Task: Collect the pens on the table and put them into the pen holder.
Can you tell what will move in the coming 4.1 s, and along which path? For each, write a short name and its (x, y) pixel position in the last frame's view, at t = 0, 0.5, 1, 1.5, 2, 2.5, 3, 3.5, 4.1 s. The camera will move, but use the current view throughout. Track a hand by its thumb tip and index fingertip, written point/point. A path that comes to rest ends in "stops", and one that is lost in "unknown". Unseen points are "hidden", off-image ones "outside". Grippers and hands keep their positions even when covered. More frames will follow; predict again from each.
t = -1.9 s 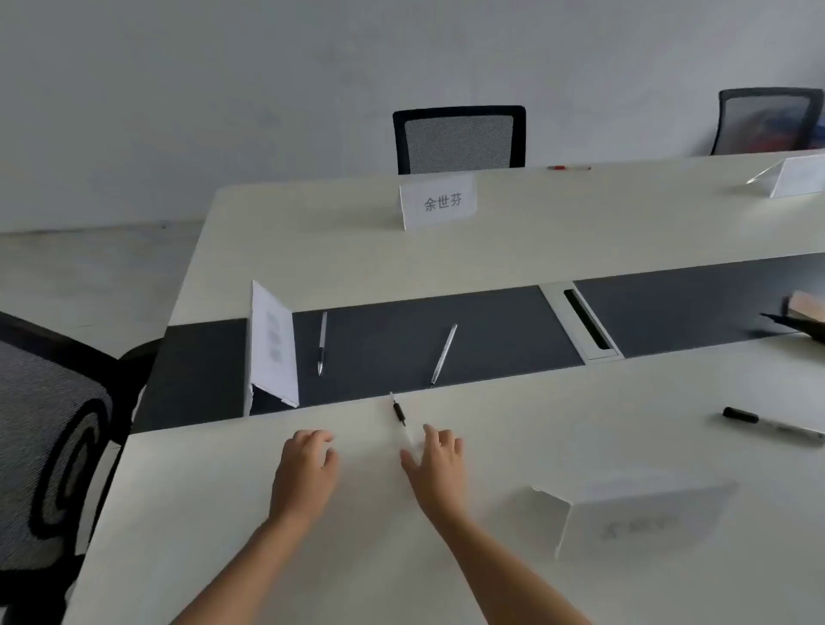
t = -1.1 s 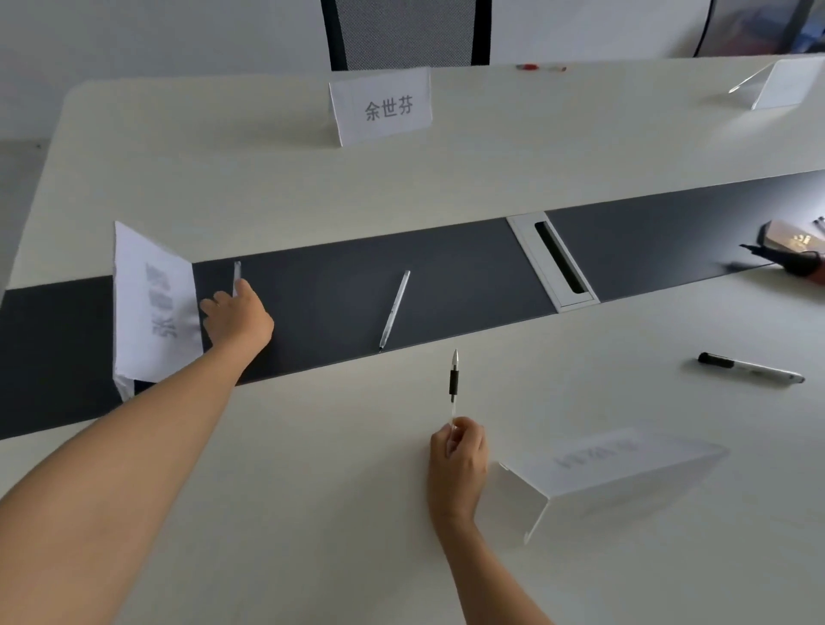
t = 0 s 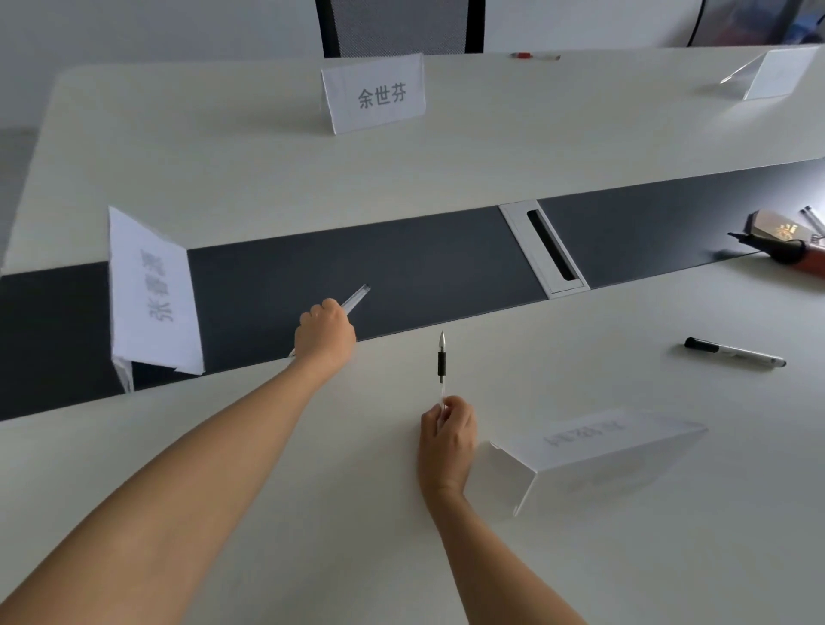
clear pen: (330, 320) (281, 426) (467, 396) (525, 355) (506, 341) (464, 342) (410, 401) outside outside
clear pen: (346, 308) (290, 423) (487, 404) (542, 358) (519, 343) (477, 340) (428, 399) outside outside
pen with black grip: (442, 378) (439, 376) (778, 406) (803, 401) (721, 345) (699, 350) (787, 379) (529, 614) outside
white marker with black cap: (735, 352) (735, 352) (735, 352) (735, 352) (735, 352) (721, 349) (761, 390) (500, 620) outside
left hand: (334, 321)/(330, 316) (280, 457)/(280, 453) (457, 425)/(456, 427) (517, 377)/(512, 383) (504, 356)/(497, 373) (458, 355)/(458, 372) (421, 414)/(412, 423) outside outside
right hand: (439, 404)/(438, 402) (448, 410)/(445, 403) (807, 454)/(793, 445) outside/(820, 433) (763, 368)/(746, 357) (738, 383)/(727, 361) (764, 411)/(751, 407) outside outside

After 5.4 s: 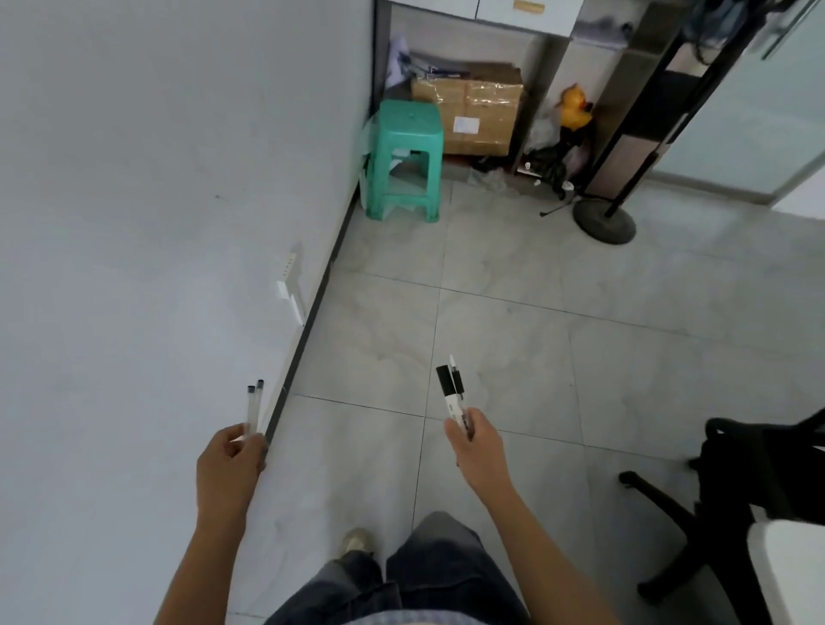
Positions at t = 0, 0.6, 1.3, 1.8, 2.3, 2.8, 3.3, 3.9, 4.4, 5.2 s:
clear pen: (249, 417) (384, 210) (455, 130) (519, 97) (528, 56) (496, 8) outside outside outside outside
clear pen: (256, 414) (390, 210) (459, 130) (523, 97) (531, 56) (497, 8) outside outside outside outside
pen with black grip: (460, 392) (522, 228) (545, 159) (598, 121) (588, 69) (550, 23) outside outside outside outside
white marker with black cap: (454, 401) (515, 234) (539, 165) (592, 126) (584, 74) (548, 28) outside outside outside outside
left hand: (261, 434)/(259, 423) (388, 224)/(387, 214) (460, 136)/(455, 137) (523, 102)/(519, 103) (533, 60)/(527, 62) (499, 14)/(498, 13) outside outside outside outside
right hand: (447, 422)/(458, 435) (507, 254)/(515, 259) (536, 169)/(539, 170) (589, 127)/(590, 131) (584, 77)/(584, 78) (547, 31)/(547, 29) outside outside outside outside

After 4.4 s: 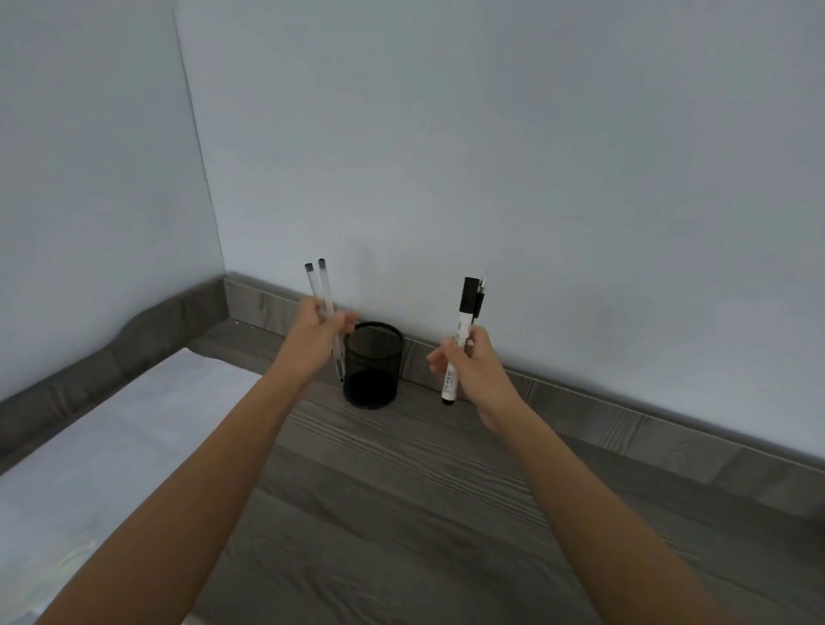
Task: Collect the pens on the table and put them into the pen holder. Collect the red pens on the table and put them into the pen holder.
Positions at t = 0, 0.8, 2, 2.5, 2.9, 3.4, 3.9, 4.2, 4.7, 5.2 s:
clear pen: (320, 307) (352, 307) (356, 345) (356, 345) hidden hidden hidden hidden hidden hidden
clear pen: (330, 305) (367, 295) hidden hidden hidden hidden hidden hidden hidden hidden
pen with black grip: (474, 320) (420, 285) hidden hidden hidden hidden hidden hidden hidden hidden
white marker with black cap: (459, 341) (406, 293) (395, 348) (395, 348) (395, 348) hidden hidden hidden hidden hidden
left hand: (345, 309)/(341, 308) (371, 303)/(365, 307) (317, 309)/(321, 295) (353, 418)/(359, 404) (438, 583)/(450, 585) unknown
right hand: (443, 336)/(447, 337) (390, 291)/(400, 296) (400, 329)/(423, 314) (474, 504)/(500, 476) outside unknown

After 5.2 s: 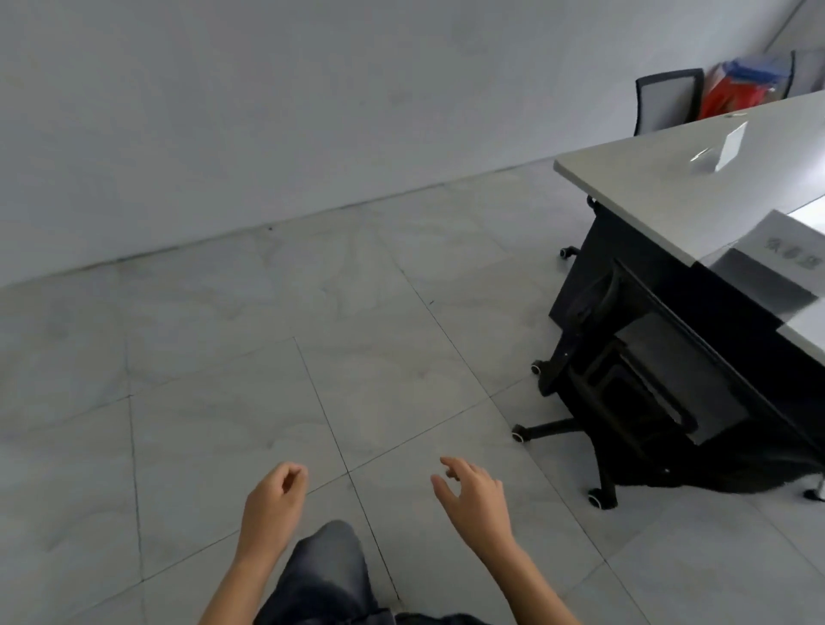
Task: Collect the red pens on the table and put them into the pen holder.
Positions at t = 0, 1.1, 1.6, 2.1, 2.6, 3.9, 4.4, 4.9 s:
left hand: (307, 468)/(314, 483) (434, 147)/(433, 155) (440, 94)/(438, 102) (513, 81)/(513, 83) (560, 71)/(560, 73) (684, 71)/(682, 71) (764, 74)/(761, 73) (783, 88)/(781, 85)
right hand: (433, 470)/(439, 449) (486, 161)/(490, 165) (495, 115)/(498, 121) (539, 100)/(542, 106) (585, 86)/(585, 94) (699, 85)/(695, 91) (750, 93)/(742, 101) (745, 118)/(738, 122)

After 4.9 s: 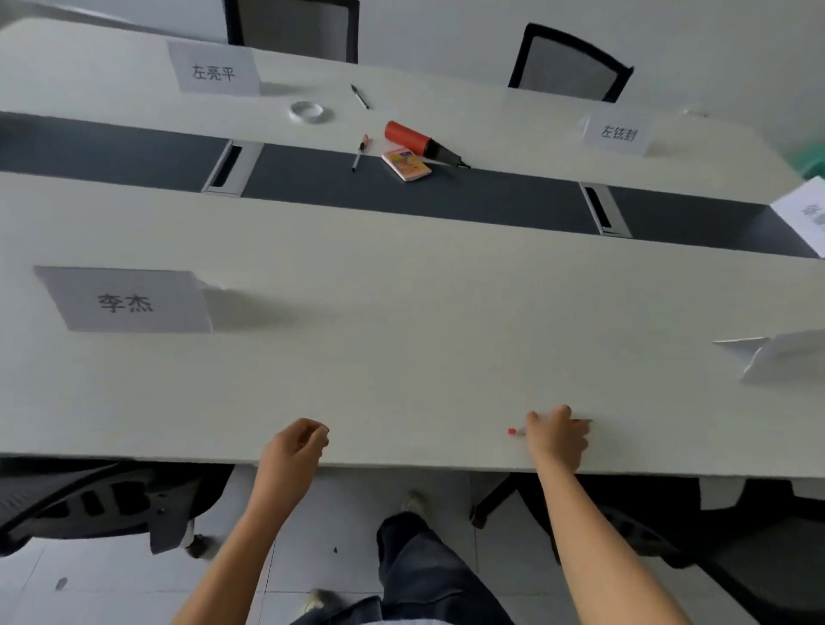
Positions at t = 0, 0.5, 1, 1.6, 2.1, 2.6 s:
pen with red grip: (548, 427) (516, 329) (474, 241) (444, 192) (443, 203) (475, 273)
red-capped pen with black grip: (360, 153) (360, 153) (360, 153) (360, 153) (357, 159) (355, 234)
left hand: (322, 430)/(333, 439) (373, 349)/(388, 350) (353, 225)/(359, 230) (361, 164)/(351, 164) (349, 176)/(354, 176) (364, 259)/(362, 251)
right hand: (538, 417)/(554, 422) (516, 334)/(516, 324) (472, 240)/(474, 233) (440, 193)/(443, 182) (440, 205)/(442, 197) (474, 276)/(474, 264)

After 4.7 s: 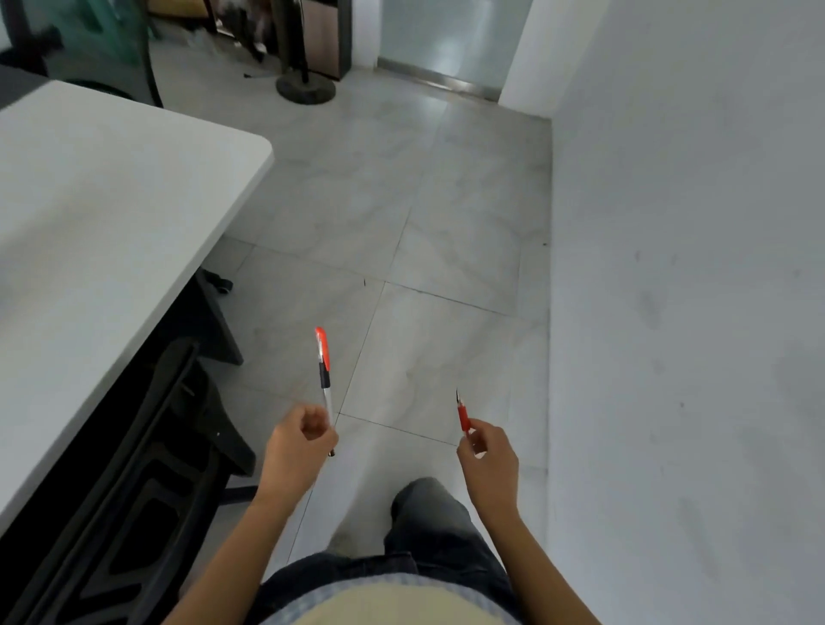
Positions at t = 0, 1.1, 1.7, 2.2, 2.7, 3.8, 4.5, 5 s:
pen with red grip: (467, 430) (447, 134) (389, 51) (311, 13) outside outside outside outside
red-capped pen with black grip: (326, 388) (341, 134) (315, 41) (247, 10) outside outside outside outside
left hand: (334, 428)/(331, 418) (357, 155)/(355, 149) (327, 60)/(327, 48) (265, 27)/(264, 16) outside outside outside outside
right hand: (465, 433)/(463, 419) (446, 133)/(443, 132) (388, 49)/(386, 50) (311, 13)/(309, 14) outside outside outside outside

